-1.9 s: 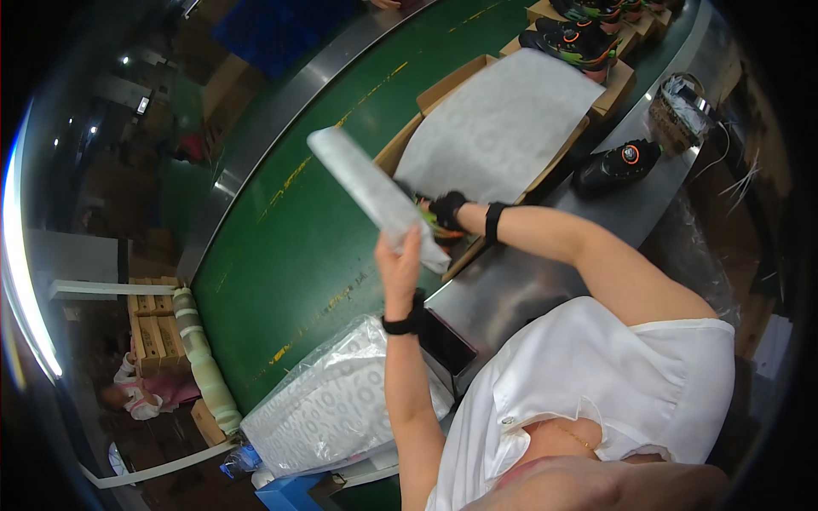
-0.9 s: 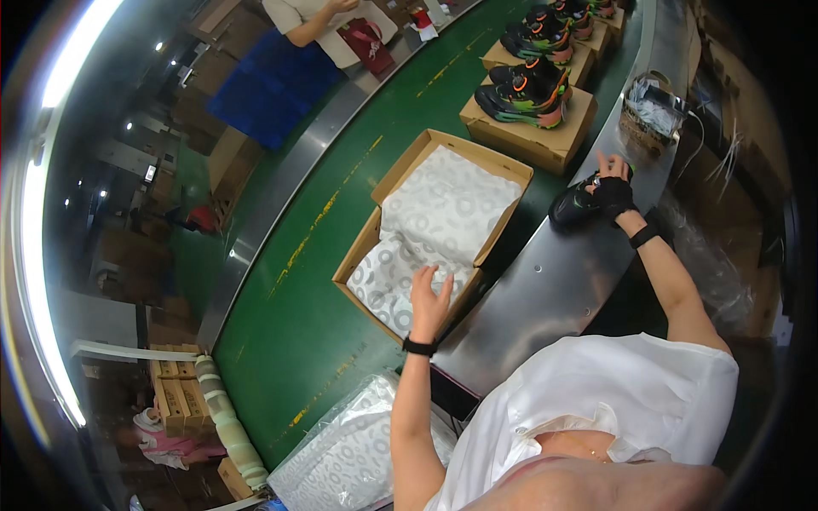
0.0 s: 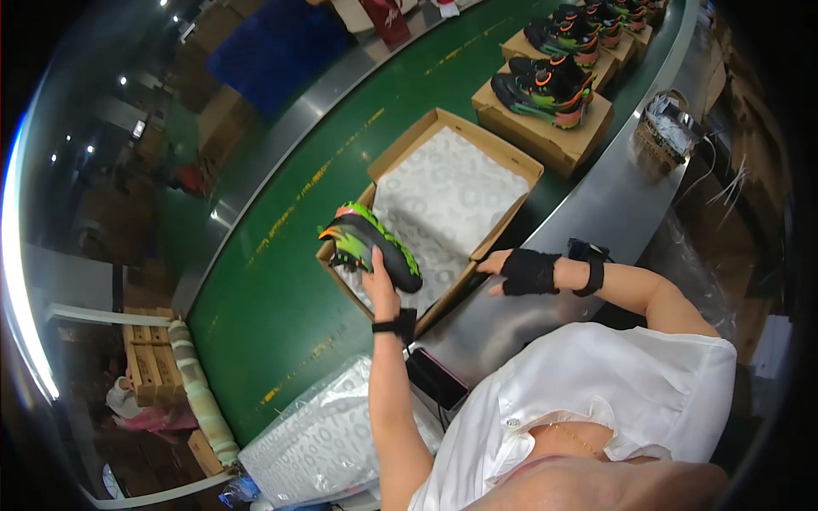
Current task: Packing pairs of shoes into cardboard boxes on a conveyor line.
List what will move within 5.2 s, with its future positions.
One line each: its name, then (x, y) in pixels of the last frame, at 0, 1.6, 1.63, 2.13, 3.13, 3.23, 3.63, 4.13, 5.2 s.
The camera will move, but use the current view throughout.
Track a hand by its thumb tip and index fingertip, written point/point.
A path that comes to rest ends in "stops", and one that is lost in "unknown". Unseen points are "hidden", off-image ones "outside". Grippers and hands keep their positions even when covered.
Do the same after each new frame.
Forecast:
brown 361° kids shoebox: (428, 230) (518, 270) (519, 272) (512, 251) (385, 472) outside outside hidden hidden
brown 361° kids shoebox: (543, 125) (543, 125) (543, 125) (543, 125) (543, 125) (543, 125) (543, 125) (543, 125) (520, 138)
black and green sneaker: (539, 98) (539, 98) (539, 98) (539, 98) (532, 117) (529, 117) (520, 120) (572, 276) (568, 298)
black and green sneaker: (550, 74) (550, 74) (550, 74) (550, 74) (537, 90) (531, 89) (525, 91) (557, 231) (559, 265)
brown 361° kids shoebox: (562, 61) (562, 61) (562, 61) (562, 61) (562, 61) (562, 61) (562, 61) (562, 61) (534, 105)
left hand: (378, 252)/(383, 252) (428, 240)/(435, 250) (430, 240)/(437, 251) (418, 273)/(421, 269) (441, 485)/(427, 495) outside (459, 373)/(426, 390) (429, 304)/(403, 303) (503, 167)/(475, 163)
right hand: (492, 292)/(481, 267) (595, 288)/(582, 283) (595, 285)/(582, 281) (583, 236)/(573, 233) (545, 116)/(552, 106) (540, 110)/(539, 98) (548, 125)/(548, 108) (605, 249)/(608, 246) (580, 91)/(580, 99)

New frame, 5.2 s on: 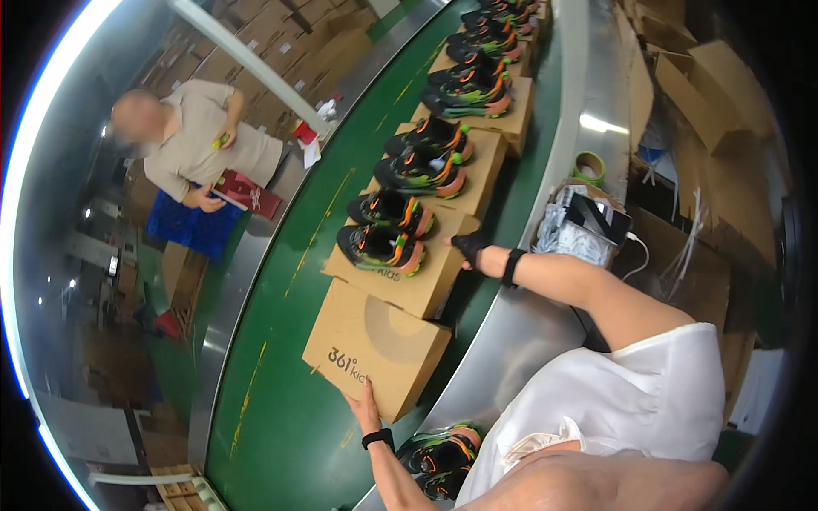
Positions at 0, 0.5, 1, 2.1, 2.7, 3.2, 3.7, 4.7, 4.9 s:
brown 361° kids shoebox: (374, 347) (392, 281) (366, 329) (361, 397) (322, 490) stops
white patterned tissue sheet: hidden hidden hidden hidden hidden outside outside (362, 395) (352, 386)
brown 361° kids shoebox: (403, 266) (424, 198) (385, 282) stops
left hand: (367, 381)/(345, 376) (398, 315)/(361, 317) (370, 341)/(321, 341) (417, 423)/(391, 408) outside/(329, 507) outside outside (330, 465)/(341, 457) (332, 467)/(334, 460)
right hand: (444, 237)/(452, 237) (471, 213)/(466, 191) (439, 313)/(427, 288) (555, 235)/(558, 233) (377, 424)/(376, 410) (387, 455)/(388, 443) (347, 509)/(315, 497) (514, 238)/(508, 235) (475, 382)/(471, 372)

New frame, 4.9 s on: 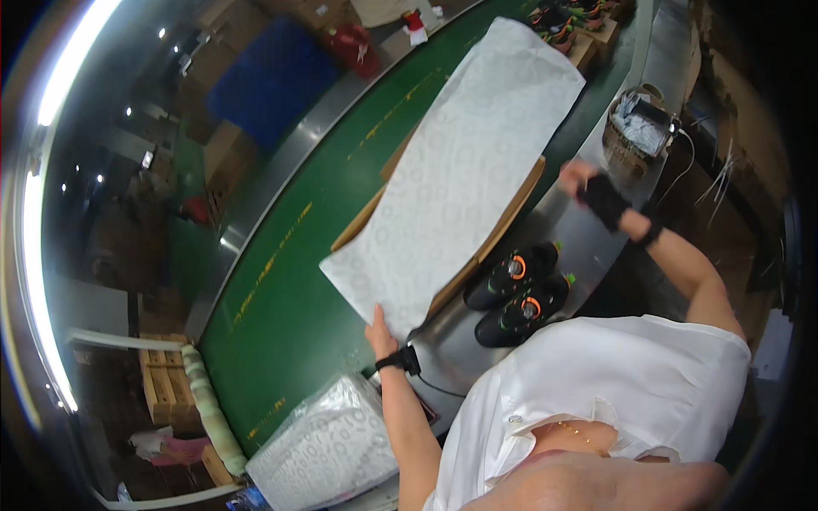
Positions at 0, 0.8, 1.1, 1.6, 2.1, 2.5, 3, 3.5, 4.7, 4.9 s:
brown 361° kids shoebox: (498, 230) (498, 230) (498, 230) (498, 230) (498, 230) (498, 230) (498, 230) (387, 248) (495, 240) (492, 243)
black and green sneaker: (524, 312) (405, 272) (412, 307) hidden hidden hidden hidden hidden hidden hidden
black and green sneaker: (511, 276) (511, 276) (511, 276) (511, 276) (506, 286) (488, 337) (407, 314) (520, 365) stops
white patterned tissue sheet: (454, 179) (396, 225) (399, 221) (390, 225) (404, 223) stops
left hand: (380, 305)/(380, 303) (342, 307)/(344, 302) (384, 275)/(373, 270) (417, 285)/(401, 267) (445, 260)/(434, 244) (479, 340)/(459, 298) (376, 286)/(372, 278) (408, 307)/(403, 302) (509, 327)/(505, 322) (519, 324)/(512, 321)
right hand: (575, 191)/(571, 184) (407, 266)/(410, 271) (406, 287)/(398, 282) (522, 229)/(533, 202) (498, 288)/(507, 276) (466, 329)/(478, 316) (500, 317)/(493, 305) (503, 318)/(497, 283) (577, 285)/(578, 293) (570, 264)/(573, 253)

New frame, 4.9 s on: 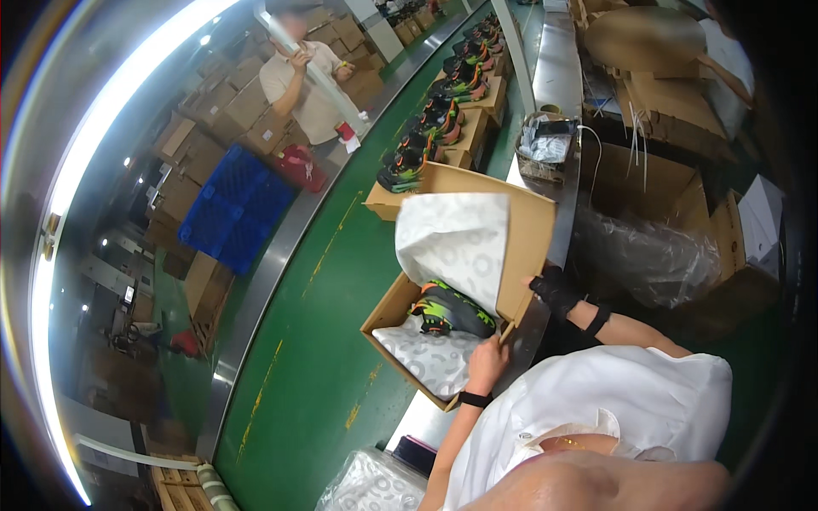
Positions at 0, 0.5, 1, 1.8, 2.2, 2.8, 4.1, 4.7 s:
brown 361° kids shoebox: (460, 300) (447, 330) (440, 321) (435, 293) (450, 319) (457, 302) hidden hidden
white patterned tissue sheet: (450, 262) (450, 262) (448, 286) (445, 325) hidden hidden hidden hidden
black and green sneaker: (403, 176) (403, 176) (403, 176) (403, 176) (403, 176) (403, 176) (394, 204) (498, 306)
black and green sneaker: (412, 156) (412, 156) (412, 156) (412, 156) (412, 156) (412, 156) (400, 179) (494, 273)
left hand: (504, 350)/(498, 350) (357, 347)/(366, 342) (347, 352)/(358, 348) (487, 365)/(477, 349) (353, 378)/(365, 376) (397, 353)/(407, 345) outside (398, 321)/(401, 324)
right hand: (521, 278)/(522, 271) (511, 352)/(486, 347) (517, 338)/(493, 335) (515, 292)/(501, 262) (516, 331)/(494, 334) (505, 319)/(486, 317) (423, 218)/(415, 212) (544, 304)/(535, 302)

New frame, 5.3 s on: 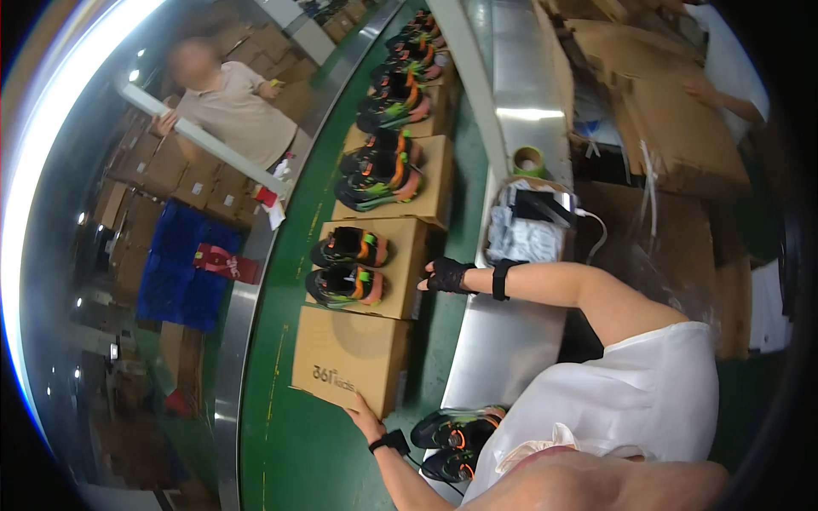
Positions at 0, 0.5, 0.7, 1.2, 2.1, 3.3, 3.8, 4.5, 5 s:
brown 361° kids shoebox: (351, 358) (359, 358) (362, 341) (369, 279) (349, 383) (328, 460) stops
black and green sneaker: (456, 428) (456, 428) (456, 428) (456, 428) (456, 428) (420, 415) (451, 417) (457, 433) (457, 433)
brown 361° kids shoebox: (373, 268) (383, 269) (390, 253) (392, 208) stops
left hand: (357, 396)/(345, 395) (372, 406)/(359, 405) (375, 394)/(359, 394) (380, 329)/(353, 333) (363, 422)/(333, 421) outside outside outside (301, 493)/(306, 489)
right hand: (419, 279)/(429, 276) (407, 270)/(422, 277) (415, 253)/(427, 254) (427, 327)/(405, 305) (392, 307)/(399, 288) (436, 396)/(412, 396) (470, 404)/(439, 390) (400, 440)/(372, 426) (362, 508)/(364, 490)

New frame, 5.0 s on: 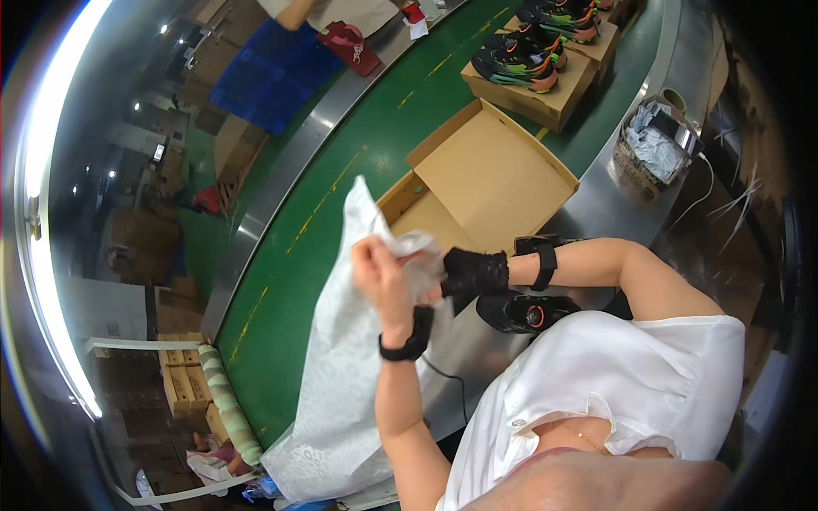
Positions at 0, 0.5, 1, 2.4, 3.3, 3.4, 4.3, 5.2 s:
black and green sneaker: (527, 313) (527, 313) (527, 313) (443, 238) hidden hidden hidden hidden
black and green sneaker: (543, 253) (543, 253) (543, 253) (543, 253) (543, 253) (543, 253) (481, 331) (422, 264)
white patterned tissue sheet: (351, 345) (448, 192) (483, 181) (477, 200) (455, 218) (452, 221) (416, 250) (411, 235)
left hand: (378, 242)/(384, 242) (411, 297)/(384, 288) (387, 304)/(394, 304) (384, 318)/(385, 321) (448, 274)/(428, 255) (448, 278)/(428, 258) (484, 346)/(466, 317) (418, 251)/(435, 259)
right hand: (425, 301)/(428, 285) (560, 106)/(578, 100) (609, 147)/(631, 137) (471, 221)/(469, 230) (520, 254)/(526, 245) (524, 260)/(526, 249) (495, 340)/(466, 313) (485, 236)/(481, 229)

